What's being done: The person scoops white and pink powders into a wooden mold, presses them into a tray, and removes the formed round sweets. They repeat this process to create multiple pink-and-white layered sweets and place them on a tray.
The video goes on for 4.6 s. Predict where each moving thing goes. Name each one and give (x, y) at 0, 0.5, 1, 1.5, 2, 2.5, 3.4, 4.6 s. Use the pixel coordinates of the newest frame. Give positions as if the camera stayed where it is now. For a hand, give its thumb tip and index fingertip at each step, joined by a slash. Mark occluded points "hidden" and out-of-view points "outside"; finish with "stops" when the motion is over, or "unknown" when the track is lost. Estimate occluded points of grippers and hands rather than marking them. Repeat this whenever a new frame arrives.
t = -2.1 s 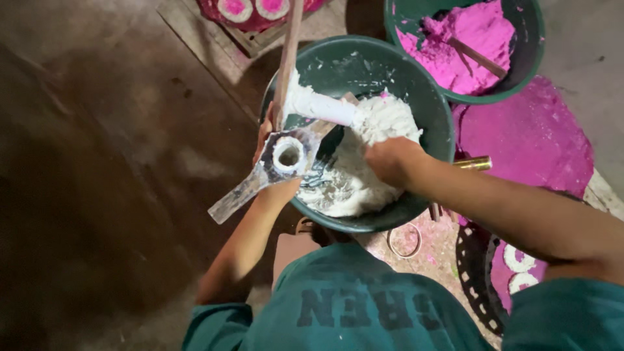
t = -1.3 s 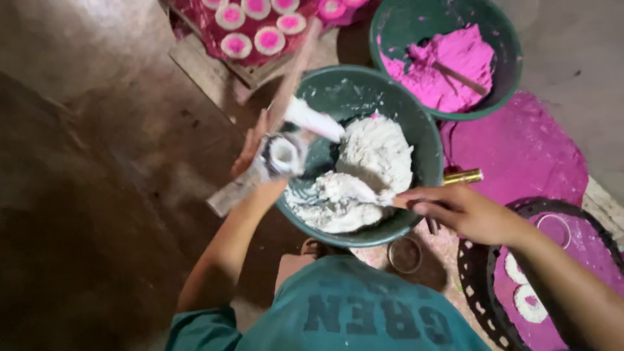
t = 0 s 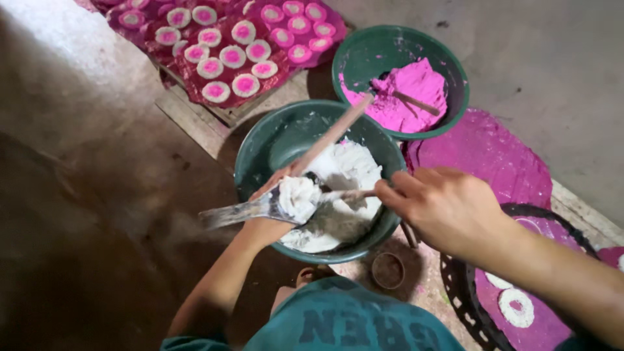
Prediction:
wooden dough press with brass nozzle: (297, 197) (289, 187) (282, 187) (284, 179) (264, 152) (290, 147) outside outside
wooden spatula for white dough: (353, 195) (342, 189) (334, 173) (315, 183) (308, 204) (329, 201) (344, 239) (344, 239)
black basket tray with pink liner: (522, 283) (522, 283) (522, 283) (522, 283) (522, 283) (522, 283) (522, 283) (472, 284)
left hand: (308, 198)/(306, 169) (300, 192)/(293, 151) (287, 185)/(278, 150) (286, 178)/(277, 149) (288, 150)/(257, 118) (304, 146)/(275, 113) outside (414, 258)/(413, 237)
right hand: (411, 209)/(391, 193) (390, 212)/(380, 197) (394, 200)/(379, 183) (345, 205)/(334, 188) (337, 217)/(326, 194) (354, 225)/(346, 204) outside outside

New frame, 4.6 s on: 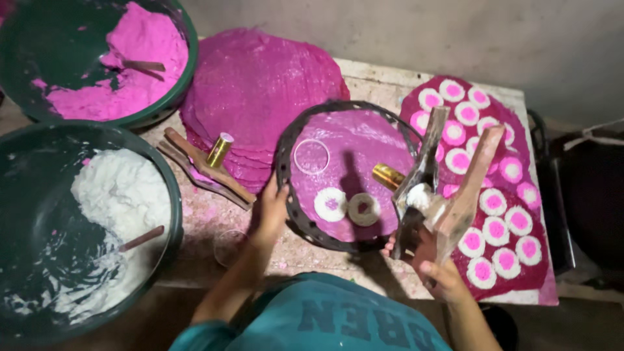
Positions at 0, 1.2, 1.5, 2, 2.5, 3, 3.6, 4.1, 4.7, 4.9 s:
wooden dough press with brass nozzle: (429, 202) (355, 217) (358, 201) (341, 202) (336, 193) (400, 211) (437, 211) (437, 205) (407, 203) (407, 203)
black basket tray with pink liner: (351, 175) (345, 172) (345, 172) (345, 172) (345, 172) (345, 172) (352, 188) (362, 187) stops
thin white guide ring: (311, 156) (311, 156) (311, 156) (311, 156) (311, 156) (311, 156) (318, 161) (324, 170) (316, 186) (313, 189)
left hand: (289, 186)/(282, 167) (297, 165)/(317, 144) (288, 144)/(299, 142) (274, 149)/(287, 149) (275, 132)/(285, 136) (328, 199)/(329, 161) (309, 176)/(291, 138) (306, 195)/(310, 181) (312, 206)/(311, 202) (310, 208)/(309, 205)
right hand: (423, 269)/(406, 223) (406, 234)/(385, 250) (400, 209)/(387, 230) (369, 209)/(371, 246) (358, 204)/(358, 219) (437, 230)/(412, 251) (472, 246)/(420, 233) (467, 241)/(415, 230) (445, 235)/(395, 231) (442, 235)/(393, 230)

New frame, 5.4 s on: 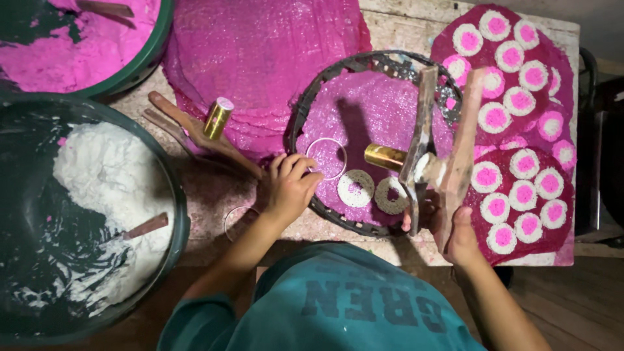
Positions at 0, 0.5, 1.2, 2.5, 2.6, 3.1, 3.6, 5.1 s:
wooden dough press with brass nozzle: (431, 169) (370, 174) (353, 147) (449, 151) (462, 158) (445, 265) outside (21, 312)
wooden spatula for white dough: (140, 229) (140, 229) (140, 229) (140, 229) (140, 229) (140, 229) (140, 229) (82, 308)
thin white guide ring: (326, 159) (327, 170) (327, 170) (324, 164) (325, 161) (282, 193) stops
left hand: (319, 183)/(321, 178) (281, 103)/(327, 100) (270, 96)/(287, 107) (325, 183)/(322, 129) (323, 178)/(320, 122) (438, 302)/(476, 249) outside/(387, 339) (32, 280)/outside
right hand: (473, 212)/(413, 197) (409, 178)/(392, 205) (379, 156)/(389, 170) (474, 189)/(433, 179) (485, 200)/(441, 182) (483, 303)/(498, 258) outside (123, 306)/(105, 297)

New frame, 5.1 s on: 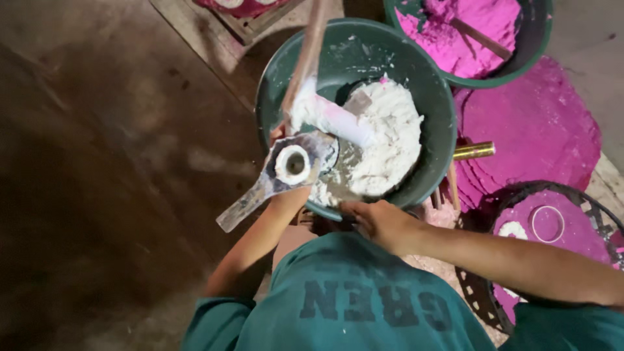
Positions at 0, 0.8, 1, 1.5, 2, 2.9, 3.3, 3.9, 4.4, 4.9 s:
wooden dough press with brass nozzle: (293, 163) (338, 178) (320, 155) (297, 145) (341, 151) (326, 125) (352, 137) (531, 346) outside (562, 312)
wooden spatula for white dough: (341, 200) (355, 188) (383, 180) (394, 168) (393, 182) (356, 157) (357, 208) stops
left hand: (322, 152)/(306, 131) (346, 187)/(352, 160) (328, 172)/(332, 143) (319, 160)/(326, 147) (341, 162)/(344, 128) (345, 123)/(319, 80) (356, 171)/(359, 158) (501, 345)/(527, 324) outside/(539, 348) (583, 313)/(585, 243)
right hand: (357, 223)/(340, 205) (390, 205)/(377, 185) (451, 219)/(435, 193) (467, 212)/(446, 182) (443, 212)/(433, 189) (384, 192)/(381, 169) (424, 209)/(428, 176) outside outside outside/(548, 338)

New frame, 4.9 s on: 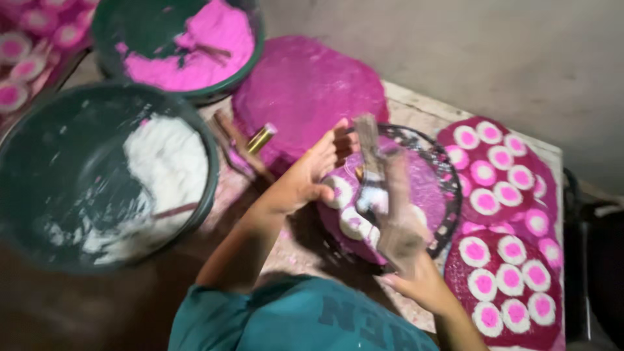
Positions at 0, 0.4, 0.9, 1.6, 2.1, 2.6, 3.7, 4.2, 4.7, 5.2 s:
wooden dough press with brass nozzle: (382, 200) (148, 196) (164, 107) (447, 224) (462, 242) (437, 216) (378, 201) (378, 191) (410, 229) (452, 224)
black basket tray with pink liner: (388, 195) (388, 195) (388, 195) (370, 209) (386, 200) (388, 212) stops
thin white guide ring: (347, 154) (347, 154) (347, 154) (347, 154) (347, 154) (368, 182) hidden (357, 205) (357, 205) (353, 200)
left hand: (323, 189)/(334, 132) (73, 182)/(76, 145) (36, 137)/outside (324, 156)/(324, 145) (327, 212)/(339, 192) (350, 210)/(358, 189) (330, 141)/(343, 146) (339, 128)/(350, 137) (364, 181)/(376, 172) (347, 218)/(361, 175)
right hand: (380, 282)/(390, 229) (195, 257)/(201, 190) (184, 152)/(197, 154) (418, 293)/(421, 240) (444, 297)/(437, 290) (432, 256)/(414, 234) (402, 217)/(399, 253) (396, 210)/(389, 216) (437, 245)/(420, 269) (481, 248)/(434, 239)

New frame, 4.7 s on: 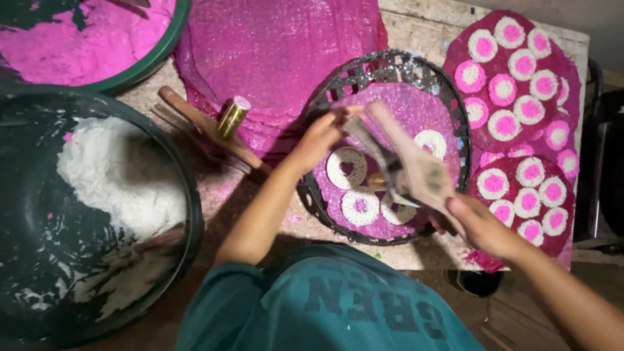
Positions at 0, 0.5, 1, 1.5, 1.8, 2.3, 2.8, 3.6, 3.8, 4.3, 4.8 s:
wooden dough press with brass nozzle: (414, 175) (470, 175) (442, 160) (372, 115) (368, 115) (351, 103) (423, 82) (519, 189) (521, 188) (488, 347) outside
thin white guide ring: (346, 168) (338, 160) (348, 125) (346, 130) (346, 130) (346, 130) (346, 130) (381, 156) (389, 156) (400, 141) (400, 141)
left hand: (347, 133)/(360, 111) (336, 180)/(341, 121) (360, 122)/(359, 78) (277, 38)/(305, 59) (290, 54)/(304, 68) (273, 29)/(290, 50) (334, 63)/(340, 50) (382, 181)/(386, 144) (390, 187)/(392, 164) (466, 333)/(468, 310) outside/(373, 345)
right hand: (450, 197)/(430, 216) (514, 215)/(447, 188) (477, 195)/(423, 191) (404, 126)/(403, 159) (397, 127)/(405, 156) (378, 118)/(380, 135) (457, 113)/(447, 131) (530, 231)/(488, 204) (520, 236)/(486, 213) outside/(544, 315) outside

